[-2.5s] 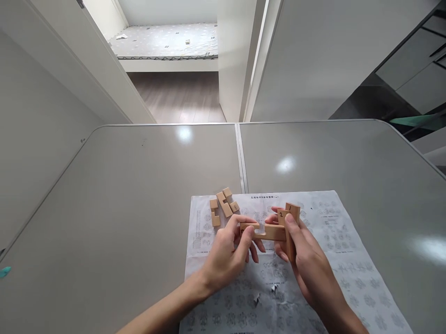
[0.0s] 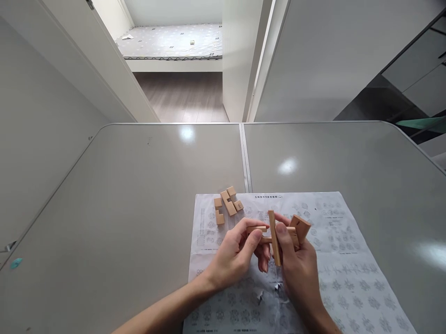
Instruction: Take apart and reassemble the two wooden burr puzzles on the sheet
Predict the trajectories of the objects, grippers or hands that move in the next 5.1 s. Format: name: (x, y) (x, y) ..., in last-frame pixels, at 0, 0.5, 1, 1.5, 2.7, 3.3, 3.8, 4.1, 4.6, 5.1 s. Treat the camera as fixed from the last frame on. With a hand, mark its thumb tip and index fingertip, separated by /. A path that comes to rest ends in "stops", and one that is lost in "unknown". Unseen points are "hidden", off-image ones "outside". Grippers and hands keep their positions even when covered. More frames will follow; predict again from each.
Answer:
flat notched wooden slat marked 3: (268, 235) (266, 235) (270, 245) (269, 247) (269, 246) (270, 248) (272, 252) (304, 222) (338, 206) (341, 203)
flat slotted wooden slat marked 2: (275, 238) (268, 237) (271, 247) (267, 250) (268, 258) (263, 254) (258, 252) (292, 221) (334, 203) (336, 197)
flat slotted wooden slat marked 1: (299, 230) (308, 227) (312, 234) (293, 235) (281, 241) (274, 242) (275, 241) (309, 214) (339, 202) (340, 201)
left hand: (265, 230)/(268, 233) (263, 231)/(260, 232) (268, 236)/(266, 243) (268, 236)/(262, 247) (265, 233)/(261, 240) (286, 292)/(267, 216) (278, 268)/(269, 221) (269, 248)/(260, 210) (264, 242)/(266, 231) (264, 242)/(268, 235)
right hand: (278, 221)/(270, 216) (312, 210)/(294, 218) (305, 208)/(294, 217) (289, 212)/(287, 222) (270, 226)/(268, 236) (269, 228)/(267, 238) (274, 229)/(273, 242) (310, 214)/(302, 215) (342, 209)/(345, 209) (347, 206)/(347, 210)

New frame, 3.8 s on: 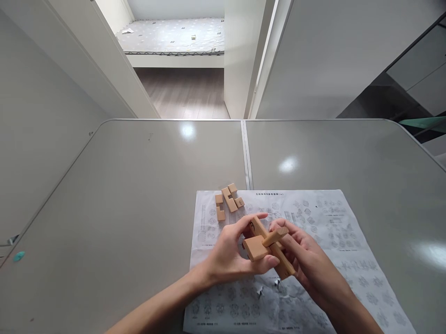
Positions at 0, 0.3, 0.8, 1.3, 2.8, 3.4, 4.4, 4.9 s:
flat notched wooden slat marked 3: (272, 248) (304, 218) (338, 203) (342, 200) stops
flat slotted wooden slat marked 2: (258, 247) (292, 218) (334, 200) (336, 194) (334, 191) stops
flat slotted wooden slat marked 1: (275, 237) (310, 211) (339, 199) stops
left hand: (278, 264)/(270, 218) (269, 243)/(261, 206) (265, 238)/(266, 228) (264, 238)/(268, 231) (265, 245)/(273, 247) (263, 243)/(273, 244) unknown
right hand: (275, 225)/(273, 238) (311, 211)/(302, 212) (342, 206)/(345, 206) (347, 203)/(347, 208) (268, 193)/(268, 204) (267, 194)/(267, 204) (269, 195)/(270, 205) (269, 193)/(268, 201)

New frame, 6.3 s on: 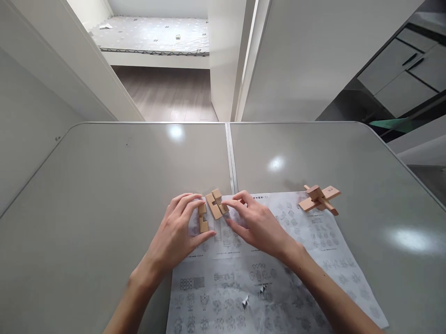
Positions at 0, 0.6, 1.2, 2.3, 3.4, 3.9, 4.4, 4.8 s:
pale notched wooden block marked 1: (203, 218) (207, 212) (213, 214) (216, 220) (215, 215) stops
pale notched wooden block marked 3: (220, 200) (233, 197) (242, 197) (227, 212) (214, 219) (217, 225) (216, 223) (215, 222)
left hand: (212, 229)/(206, 204) (220, 229)/(209, 197) (221, 229)/(214, 196) (227, 233)/(218, 202) (225, 231)/(215, 200) (226, 237)/(219, 202) (214, 218)/(223, 223) (213, 218)/(220, 222)
right hand: (230, 218)/(222, 206) (231, 208)/(234, 202) (242, 205)/(244, 202) (234, 225)/(229, 215) (227, 229)/(220, 223) (231, 224)/(228, 227) (228, 228)/(226, 227) (228, 229)/(227, 229)

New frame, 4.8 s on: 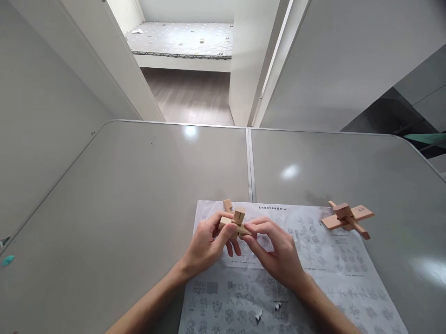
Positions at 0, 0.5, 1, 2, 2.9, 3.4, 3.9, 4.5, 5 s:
pale notched wooden block marked 1: (238, 221) (240, 222) (248, 213) (248, 214) (221, 213) (225, 229) (219, 226) (227, 213) (224, 212)
pale notched wooden block marked 3: (236, 226) (236, 228) (239, 221) (239, 221) (224, 209) (225, 219) (220, 216) (225, 208) (221, 206)
pale notched wooden block marked 2: (228, 205) (228, 205) (228, 205) (228, 205) (228, 205) (248, 225) (259, 219) (256, 214) (254, 219)
left hand: (236, 222)/(239, 227) (238, 224)/(238, 231) (243, 227)/(242, 230) (244, 227)/(243, 229) (222, 207)/(225, 215) (225, 212)/(224, 224) (219, 207)/(222, 216) (240, 230)/(227, 200) (238, 227)/(221, 196)
right hand: (248, 235)/(248, 235) (247, 235)/(248, 235) (249, 231)/(250, 234) (249, 232)/(249, 236) (235, 236)/(225, 217) (244, 227)/(239, 215) (264, 215)/(254, 218) (256, 219)/(245, 216) (254, 226)/(264, 249)

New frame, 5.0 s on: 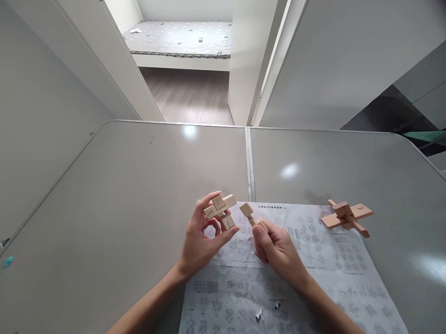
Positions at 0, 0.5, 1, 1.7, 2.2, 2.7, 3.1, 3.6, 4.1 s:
pale notched wooden block marked 1: (223, 212) (242, 232) (244, 234) (244, 246) (248, 243) (284, 193) (313, 195) (319, 197) (317, 197)
pale notched wooden block marked 3: (220, 206) (240, 226) (244, 228) (245, 232) (241, 241) (289, 191) (317, 198) (323, 201) (321, 200)
pale notched wooden block marked 2: (253, 219) (256, 231) (251, 238) (244, 234) (250, 247) (285, 198) (312, 200) (317, 204) (318, 204)
left hand: (238, 227)/(220, 196) (246, 239)/(246, 216) (249, 244)/(251, 220) (254, 273)/(253, 225) (254, 256)/(253, 224) (239, 228)/(244, 218) (224, 236)/(230, 251) (223, 245)/(226, 258) (224, 238)/(224, 251)
right hand: (253, 226)/(264, 249) (248, 233)/(261, 250) (244, 240)/(260, 257) (251, 237)/(252, 244) (252, 230)/(266, 254) (288, 198)/(280, 211) (311, 195)/(303, 202) (318, 198)/(310, 206) (320, 197)/(313, 208)

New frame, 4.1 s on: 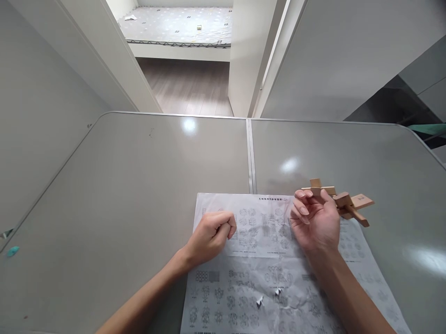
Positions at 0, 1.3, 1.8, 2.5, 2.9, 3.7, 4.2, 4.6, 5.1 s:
left hand: (223, 227)/(223, 240) (239, 237)/(221, 257) (240, 238)/(223, 258) (236, 238)/(226, 261) (232, 243)/(229, 258) (242, 239)/(233, 254) stops
right hand: (319, 187)/(312, 199) (261, 206)/(265, 221) (259, 208)/(264, 222) (261, 211)/(266, 223) (259, 210)/(265, 222) stops

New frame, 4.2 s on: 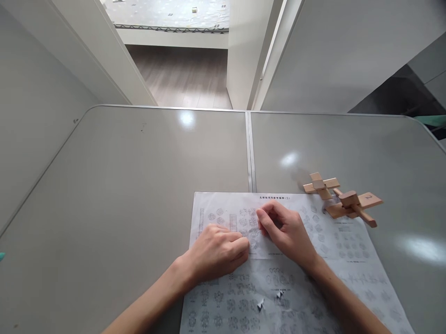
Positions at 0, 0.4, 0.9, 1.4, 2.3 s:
left hand: (242, 241)/(232, 257) (243, 241)/(233, 257) (243, 240)/(233, 258) (253, 247)/(234, 261) (251, 244)/(234, 261)
right hand: (258, 211)/(263, 224) (258, 211)/(264, 224) (259, 211)/(264, 224) (269, 204)/(273, 219) (382, 191)/(343, 214)

